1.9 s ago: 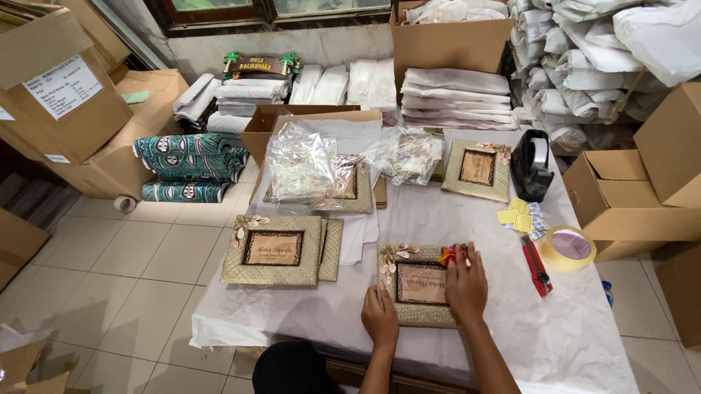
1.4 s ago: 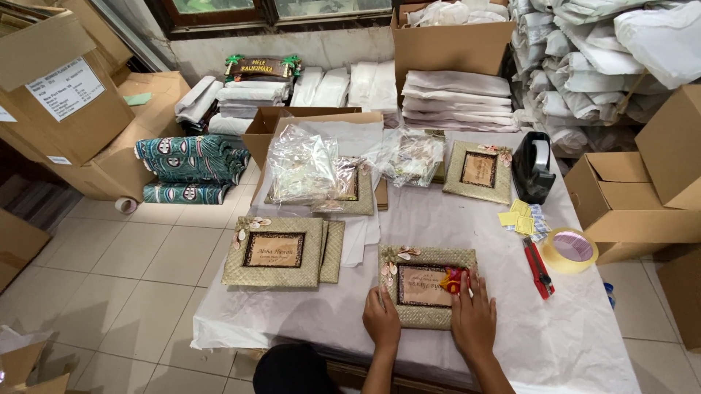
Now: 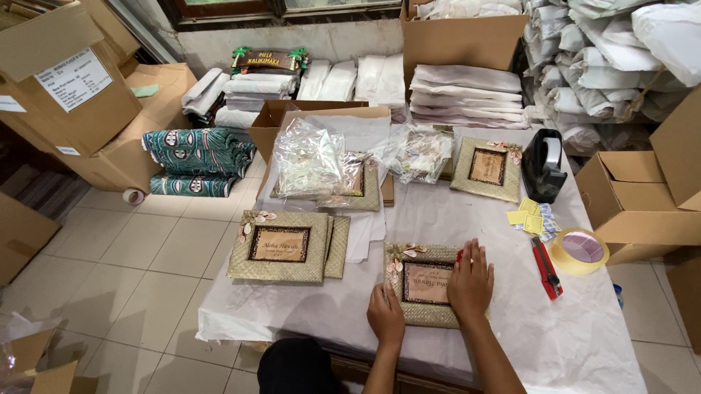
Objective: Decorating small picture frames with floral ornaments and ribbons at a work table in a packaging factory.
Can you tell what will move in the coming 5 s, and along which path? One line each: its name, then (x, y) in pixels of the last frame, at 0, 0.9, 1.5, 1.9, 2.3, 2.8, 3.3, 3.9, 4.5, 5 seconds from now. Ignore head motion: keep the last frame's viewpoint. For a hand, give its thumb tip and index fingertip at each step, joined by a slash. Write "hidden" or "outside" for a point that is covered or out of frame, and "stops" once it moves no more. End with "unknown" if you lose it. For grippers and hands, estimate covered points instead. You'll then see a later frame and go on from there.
small red and green floral cloth: (461, 256) (462, 301) (469, 259) (468, 266) (468, 293) (467, 317) (466, 261) (461, 292) (462, 310) (433, 307)
right hand: (457, 264)/(469, 242) (457, 313)/(465, 288) (476, 260)/(472, 247) (464, 282)/(466, 258) (464, 311)/(469, 285) (473, 331)/(467, 310) (458, 268)/(465, 248) (456, 303)/(464, 279) (448, 322)/(456, 296) (402, 318)/(406, 293)

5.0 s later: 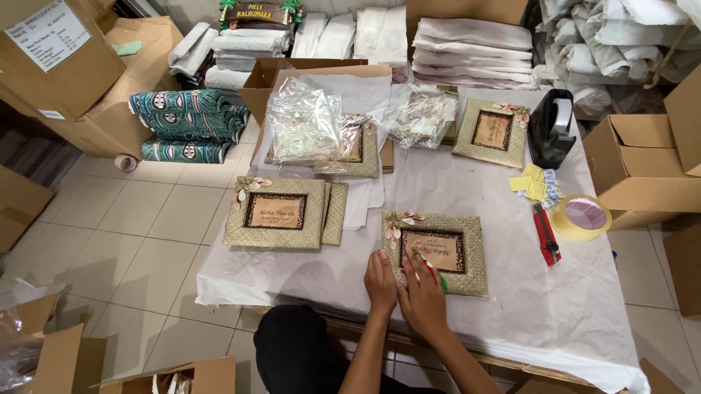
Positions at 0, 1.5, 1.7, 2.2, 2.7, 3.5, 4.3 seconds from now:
small red and green floral cloth: (429, 273) (405, 248) (404, 253) (399, 269) (398, 282) (413, 264) (443, 270)
right hand: (398, 283)/(403, 258) (390, 268)/(386, 244) (395, 285)/(385, 261) (411, 265)/(399, 262) (395, 292)/(387, 268) (399, 280)/(399, 255) (445, 279)/(445, 266)

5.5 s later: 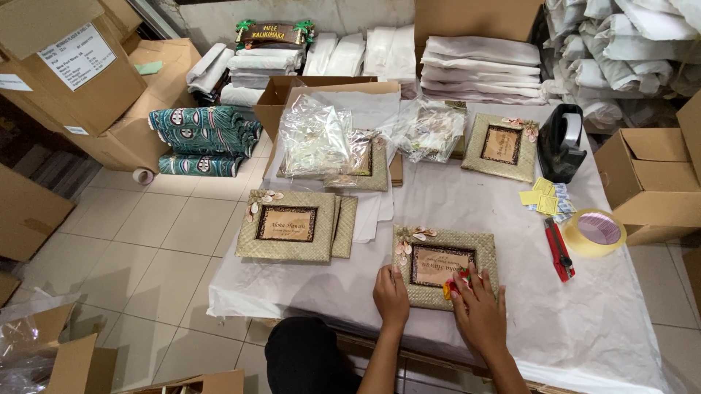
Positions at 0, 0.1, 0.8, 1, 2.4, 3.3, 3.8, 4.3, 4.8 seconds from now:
small red and green floral cloth: (456, 283) (459, 284) (420, 275) (441, 276) (430, 268) (424, 264) (417, 265) (449, 266) (433, 262)
right hand: (453, 295)/(455, 272) (462, 293)/(459, 273) (416, 285)/(421, 261) (436, 285)/(447, 262) (416, 279)/(422, 254) (415, 272)/(427, 247) (405, 280)/(414, 256) (443, 279)/(457, 259) (417, 276)/(428, 254)

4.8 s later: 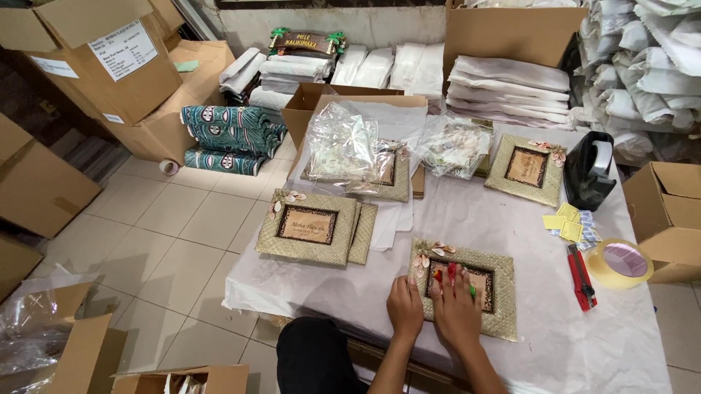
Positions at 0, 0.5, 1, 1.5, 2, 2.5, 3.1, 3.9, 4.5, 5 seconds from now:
small red and green floral cloth: (450, 276) (440, 273) (461, 270) (485, 273) (460, 264) (485, 279) (469, 287) (481, 298) (439, 294) (487, 311)
right hand: (433, 288)/(446, 267) (425, 287)/(429, 267) (449, 289)/(456, 271) (469, 283)/(482, 271) (435, 280)/(452, 261) (462, 291)/(481, 280) (430, 283)/(437, 266) (451, 309)/(471, 295) (414, 314)/(418, 288) (458, 333)/(468, 306)

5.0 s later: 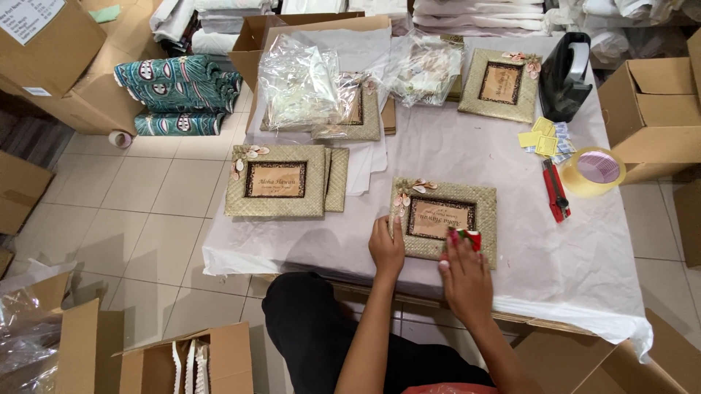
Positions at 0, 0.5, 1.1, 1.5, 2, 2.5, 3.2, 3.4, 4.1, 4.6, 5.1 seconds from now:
woven picture frame with shell flowers: (441, 220) (442, 219) (442, 221) (441, 220) (442, 223) (438, 220) (435, 213) (432, 213) (432, 218) (430, 218) (426, 215)
small red and green floral cloth: (466, 240) (493, 234) (493, 198) (482, 219) (430, 272) (473, 246) (479, 219) (474, 222) (468, 232) (461, 205) (445, 233)
left hand: (397, 218)/(394, 220) (394, 219)/(394, 219) (394, 220)/(393, 220) (393, 220)/(392, 220) (394, 222)/(393, 220) (389, 223)/(391, 223) (426, 257)/(417, 251) (427, 257)/(419, 251) (431, 261)/(428, 260) (430, 260)/(426, 258) (426, 256)/(422, 252)
right hand: (440, 265)/(447, 238) (469, 249)/(481, 230) (489, 213)/(486, 192) (468, 230)/(461, 225) (431, 275)/(423, 273) (459, 268)/(460, 249) (479, 220)/(477, 210) (477, 227)/(471, 216) (483, 231)/(474, 216) (452, 224)/(454, 203) (439, 252)/(437, 232)

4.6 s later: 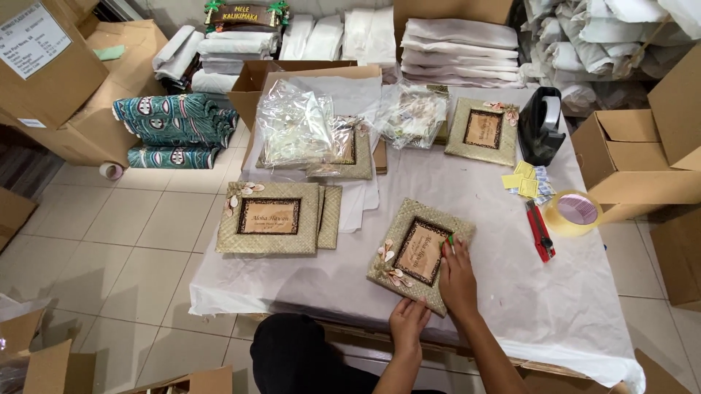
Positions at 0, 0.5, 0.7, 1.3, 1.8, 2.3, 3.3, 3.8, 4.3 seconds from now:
small red and green floral cloth: (451, 242) (437, 269) (437, 283) (482, 272) (462, 252) (451, 275) (435, 266) (439, 266) (415, 278)
left hand: (423, 297)/(419, 294) (418, 292)/(415, 288) (418, 293)/(414, 293) (386, 283)/(398, 280) (407, 289)/(407, 282) stops
right hand: (443, 260)/(445, 239) (432, 289)/(429, 268) (433, 299)/(435, 275) (470, 278)/(475, 261) (462, 266)/(459, 248) (452, 299)/(438, 273) (431, 281)/(428, 267) (434, 278)/(431, 266) (409, 300)/(405, 280)

